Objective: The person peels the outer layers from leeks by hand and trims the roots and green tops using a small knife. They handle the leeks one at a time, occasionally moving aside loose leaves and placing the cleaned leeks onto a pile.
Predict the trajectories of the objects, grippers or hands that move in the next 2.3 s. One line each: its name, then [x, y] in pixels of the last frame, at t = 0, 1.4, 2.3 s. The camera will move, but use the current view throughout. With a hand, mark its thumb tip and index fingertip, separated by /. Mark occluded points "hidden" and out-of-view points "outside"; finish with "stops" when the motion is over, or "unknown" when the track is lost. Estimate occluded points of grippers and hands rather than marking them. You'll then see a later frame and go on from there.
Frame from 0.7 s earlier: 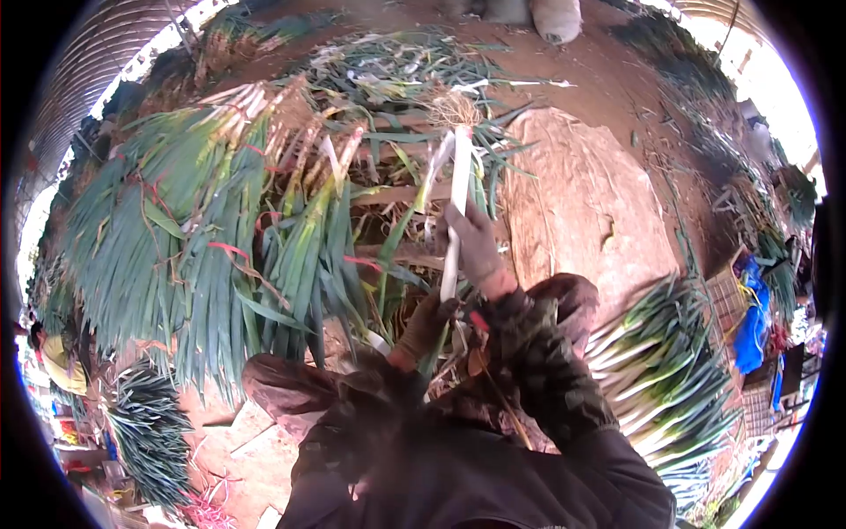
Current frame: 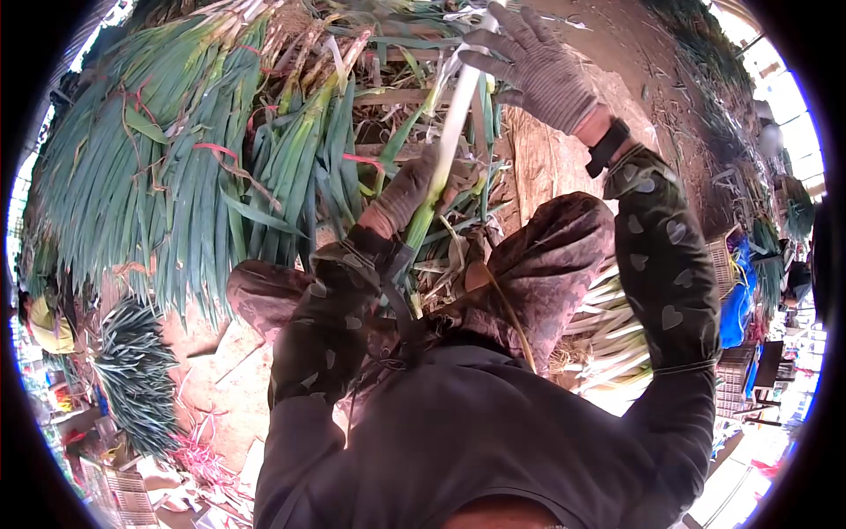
unpeeled leek with yellow-green stalk: [307, 128] [359, 144] [398, 156]
left hand: [436, 150]/[463, 180] [365, 167]/[337, 146] [411, 193]/[388, 171]
right hand: [484, 64]/[475, 44] [515, 217]/[525, 202] [468, 222]/[470, 174]

